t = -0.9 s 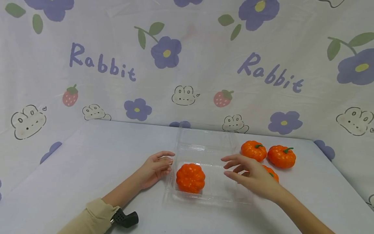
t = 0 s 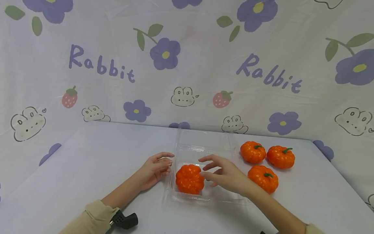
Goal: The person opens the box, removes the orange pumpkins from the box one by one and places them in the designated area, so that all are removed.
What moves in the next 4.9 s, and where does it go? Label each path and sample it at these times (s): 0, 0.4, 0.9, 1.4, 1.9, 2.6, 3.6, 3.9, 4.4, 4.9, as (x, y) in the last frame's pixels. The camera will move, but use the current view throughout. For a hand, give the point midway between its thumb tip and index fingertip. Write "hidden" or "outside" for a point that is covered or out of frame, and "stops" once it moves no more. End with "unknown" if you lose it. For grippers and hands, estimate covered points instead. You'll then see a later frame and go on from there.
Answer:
small orange pumpkin: (190, 179) (190, 179) (189, 179) (191, 177) (194, 173) (196, 175) (195, 180) (195, 181) (198, 177) (204, 174)
right hand: (202, 163) (196, 164) (194, 166) (195, 164) (198, 164) (198, 162) (199, 170) (198, 172) (201, 168) (206, 165)

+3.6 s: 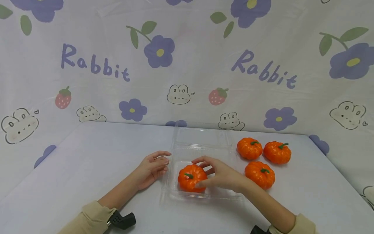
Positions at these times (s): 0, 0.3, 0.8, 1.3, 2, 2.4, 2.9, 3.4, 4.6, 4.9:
small orange pumpkin: (192, 178) (193, 179) (195, 175) (201, 172) (212, 171) (218, 172) (228, 173) (240, 173) (267, 170) (272, 168)
right hand: (196, 168) (195, 170) (198, 166) (203, 163) (213, 162) (219, 163) (229, 163) (240, 162) (267, 160) (271, 159)

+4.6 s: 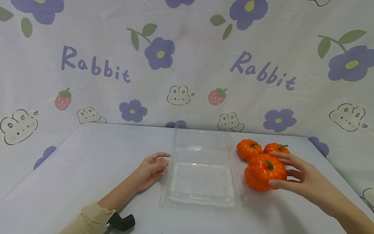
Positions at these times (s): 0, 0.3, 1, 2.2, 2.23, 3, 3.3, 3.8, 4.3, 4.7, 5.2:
small orange pumpkin: (266, 171) (272, 170) (282, 165) (290, 166) (290, 166) (291, 172) (291, 176) (290, 180) stops
right hand: (266, 162) (271, 161) (278, 157) (286, 157) (286, 158) (288, 163) (287, 165) (287, 169) stops

